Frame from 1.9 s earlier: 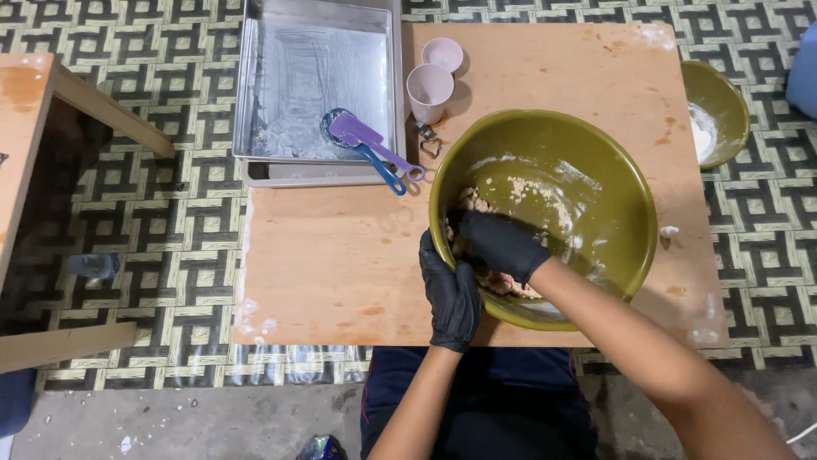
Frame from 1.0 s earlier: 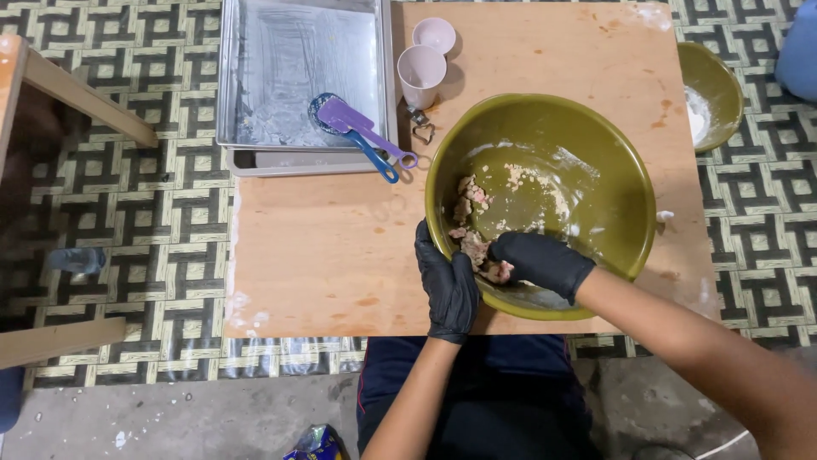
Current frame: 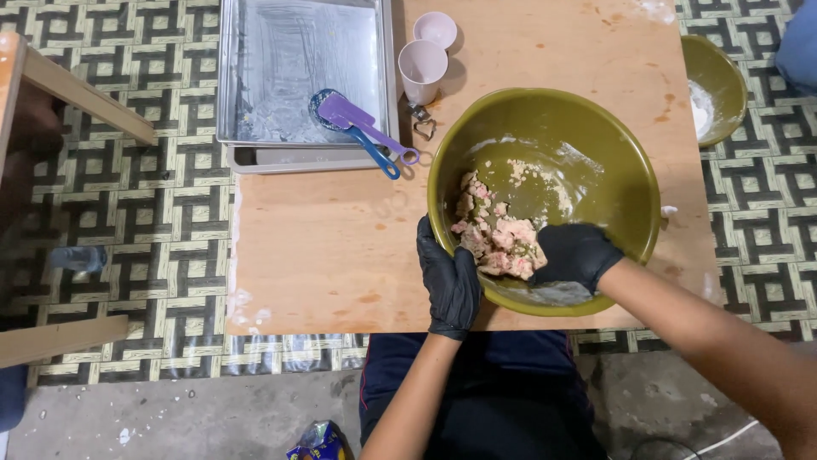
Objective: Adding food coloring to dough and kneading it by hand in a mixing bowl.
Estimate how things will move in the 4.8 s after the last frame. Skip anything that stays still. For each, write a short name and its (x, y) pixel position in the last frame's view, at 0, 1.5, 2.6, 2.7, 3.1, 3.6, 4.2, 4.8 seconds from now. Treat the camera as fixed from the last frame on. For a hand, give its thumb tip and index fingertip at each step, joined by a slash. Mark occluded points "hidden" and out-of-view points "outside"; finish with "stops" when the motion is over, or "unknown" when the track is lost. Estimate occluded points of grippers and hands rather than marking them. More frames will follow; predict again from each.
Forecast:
crumbly pink dough: (503, 240) (487, 230) (501, 252) (502, 254) (504, 248) (512, 242) (508, 235) (504, 240)
right hand: (523, 274)/(525, 237) (474, 243)/(470, 234) (467, 251)/(462, 230) (467, 240)/(459, 226) (519, 254)/(497, 228) (520, 213)/(511, 200) (528, 199)/(527, 191) (477, 199)/(479, 183)

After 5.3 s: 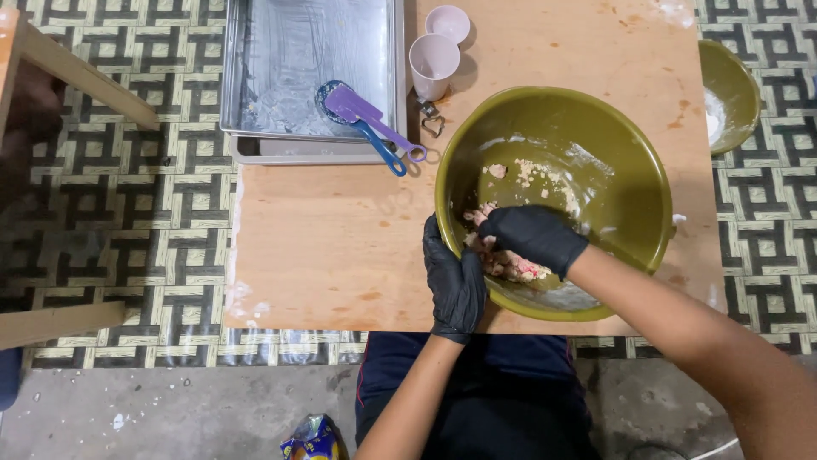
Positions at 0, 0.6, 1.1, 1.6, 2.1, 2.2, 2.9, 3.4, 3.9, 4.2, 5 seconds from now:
large olive-green mixing bowl: (553, 204) (554, 205) (552, 201) (552, 204) (534, 215) (534, 213) (533, 213) (532, 209) (537, 214) stops
crumbly pink dough: (503, 250) (497, 245) (489, 229) (504, 238) (483, 255) (486, 247) (484, 243) (477, 238) (481, 239) (483, 229) (478, 243)
left hand: (468, 242)/(428, 209) (467, 242)/(431, 210) (467, 240)/(429, 209) (465, 239)/(431, 205) (442, 238)/(417, 193) (443, 239)/(417, 195) (450, 229)/(419, 195) (446, 228)/(419, 193) (446, 232)/(421, 193) (447, 234)/(420, 196) (453, 230)/(418, 203)
right hand: (492, 246)/(481, 230) (471, 247)/(468, 232) (521, 274)/(496, 239) (495, 217)/(481, 190) (458, 226)/(456, 208) (457, 217)/(459, 198) (471, 230)/(470, 218) (491, 246)/(469, 224) (494, 223)/(476, 208) (492, 200)/(493, 184) (458, 225)/(460, 178)

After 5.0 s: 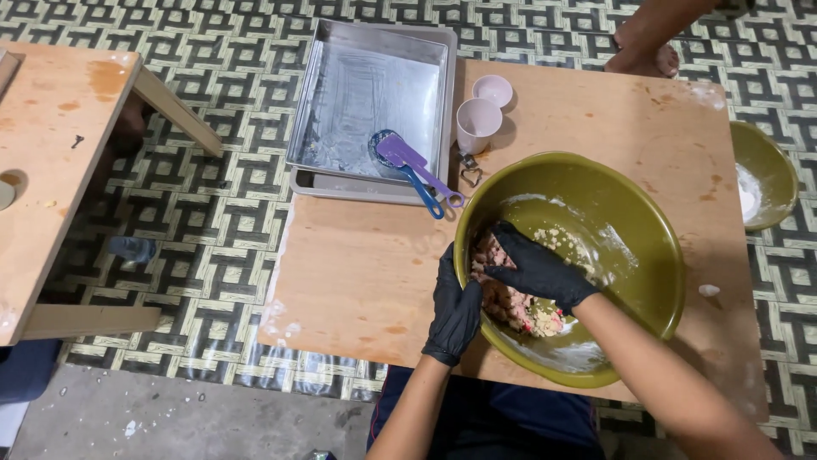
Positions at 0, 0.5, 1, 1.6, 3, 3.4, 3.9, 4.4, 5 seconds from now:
crumbly pink dough: (508, 290) (509, 280) (509, 282) (504, 288) (510, 290) (505, 278) (513, 281) (507, 271) (505, 266)
right hand: (490, 270)/(496, 227) (529, 243)/(555, 236) (499, 250)/(503, 229) (485, 267)/(491, 224) (502, 276)/(503, 256) (518, 314)/(504, 290) (534, 294)/(518, 267) (516, 329)/(526, 277) (508, 278)/(509, 262)

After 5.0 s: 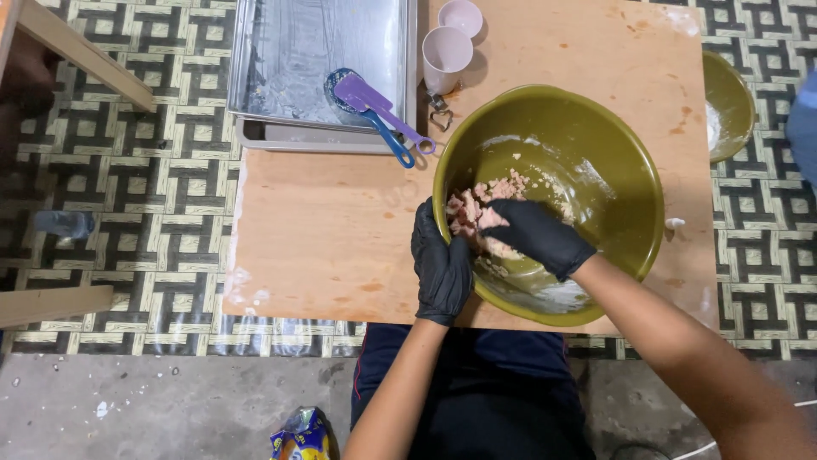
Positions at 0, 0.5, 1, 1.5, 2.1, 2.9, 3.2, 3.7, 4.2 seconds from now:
crumbly pink dough: (483, 217) (491, 223) (496, 245) (498, 245) (501, 234) (494, 252) (494, 258) (497, 242) (505, 269)
right hand: (486, 230)/(486, 212) (476, 266)/(467, 239) (498, 242)/(488, 215) (503, 223)/(481, 194) (518, 198)/(528, 170) (473, 250)/(474, 233) (480, 233)/(466, 216) (487, 197)/(501, 182) (504, 291)/(486, 267)

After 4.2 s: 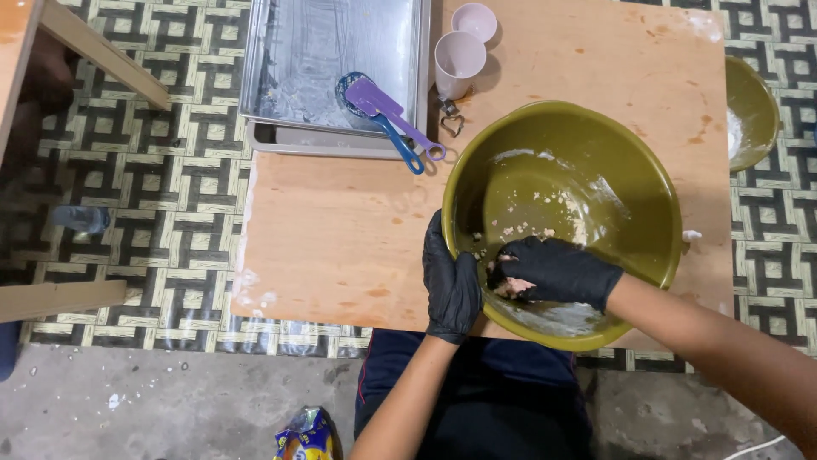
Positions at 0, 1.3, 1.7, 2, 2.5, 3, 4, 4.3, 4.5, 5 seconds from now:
crumbly pink dough: (514, 276) (512, 255) (519, 255) (511, 255) (509, 258) (514, 249) (507, 263) (506, 263) (512, 258) (516, 260)
right hand: (513, 299)/(495, 274) (532, 291)/(556, 246) (533, 251)/(535, 224) (519, 300)/(486, 248) (489, 242)/(478, 224) (535, 241)/(532, 199) (470, 219)/(477, 215) (532, 284)/(508, 256) (541, 302)/(512, 273) (531, 248)/(522, 231)

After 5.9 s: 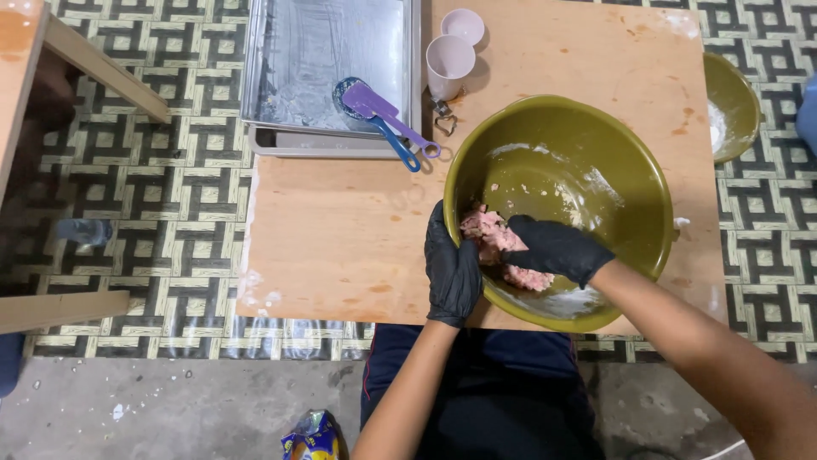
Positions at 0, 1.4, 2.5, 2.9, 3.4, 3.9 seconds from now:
crumbly pink dough: (504, 247) (518, 253) (517, 249) (592, 177) (662, 164) (705, 103)
left hand: (475, 230)/(444, 199) (474, 231)/(444, 196) (476, 233)/(444, 197) (470, 234)/(439, 196) (465, 245)/(446, 202) (463, 242)/(444, 199)
right hand: (512, 253)/(509, 221) (502, 219)/(499, 190) (498, 245)/(488, 213) (646, 164)/(602, 154) (697, 131)/(712, 105) (772, 121)/(770, 93)

